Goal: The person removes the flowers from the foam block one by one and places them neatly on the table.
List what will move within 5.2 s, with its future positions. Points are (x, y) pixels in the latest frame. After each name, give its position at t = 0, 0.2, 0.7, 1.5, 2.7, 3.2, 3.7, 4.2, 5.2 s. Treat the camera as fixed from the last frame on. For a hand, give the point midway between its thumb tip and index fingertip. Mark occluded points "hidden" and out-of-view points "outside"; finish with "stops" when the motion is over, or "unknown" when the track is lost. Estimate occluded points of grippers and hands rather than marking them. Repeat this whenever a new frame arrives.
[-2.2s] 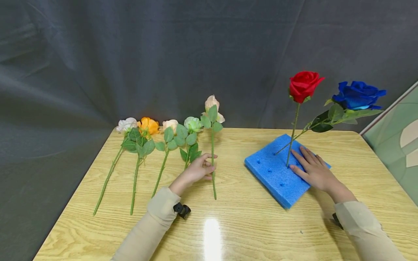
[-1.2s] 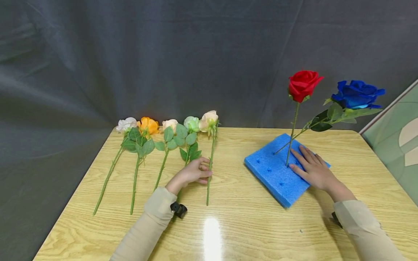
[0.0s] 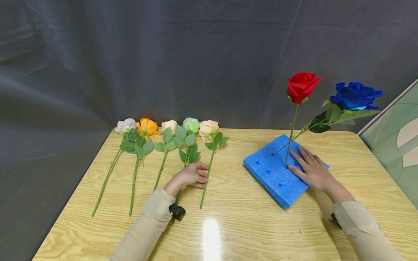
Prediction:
red rose: (295, 112) (295, 112) (295, 112) (295, 112) (295, 112) (295, 112) (295, 112) (290, 123) (268, 138)
left hand: (213, 173) (213, 173) (213, 172) (243, 161) (280, 153) (287, 157) (290, 155) (294, 156) (289, 161)

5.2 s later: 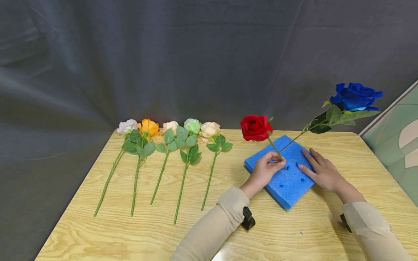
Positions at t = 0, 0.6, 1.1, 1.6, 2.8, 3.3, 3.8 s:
red rose: (268, 139) (242, 132) (246, 120) (254, 123) (240, 137) (235, 143) (232, 150)
left hand: (290, 162) (278, 152) (273, 150) (269, 149) (248, 160) (241, 164) (238, 169)

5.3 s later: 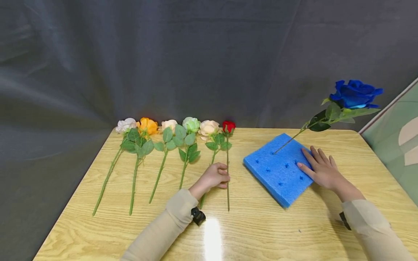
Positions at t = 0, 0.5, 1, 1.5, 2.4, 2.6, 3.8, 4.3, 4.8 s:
blue foam block: (285, 169) (285, 169) (285, 169) (285, 169) (285, 166) (285, 163) stops
left hand: (234, 172) (234, 172) (234, 167) (241, 157) (252, 152) (256, 153) (265, 150) (268, 151) (276, 153)
right hand: (305, 156) (292, 163) (279, 172) (279, 175) (287, 180) (290, 180) (279, 172) (282, 174) (288, 170)

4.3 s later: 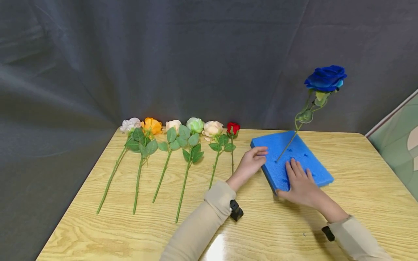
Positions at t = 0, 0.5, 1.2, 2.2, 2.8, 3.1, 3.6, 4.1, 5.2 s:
blue rose: (309, 112) (309, 112) (309, 112) (302, 124) (265, 124) (252, 125) (241, 121) (259, 126) (263, 145)
left hand: (272, 152) (280, 155) (285, 158) (291, 158) (282, 154) (278, 152) (271, 147) (277, 156) (270, 175)
right hand: (286, 176) (292, 172) (303, 160) unknown

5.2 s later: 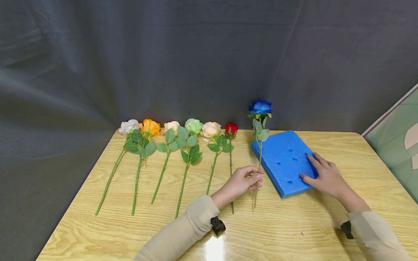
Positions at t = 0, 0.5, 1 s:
blue rose: (261, 145) (258, 153) (252, 160)
blue foam block: (289, 162) (304, 162) (305, 162)
left hand: (268, 174) (265, 179) (261, 182)
right hand: (309, 165) (326, 166) (328, 167)

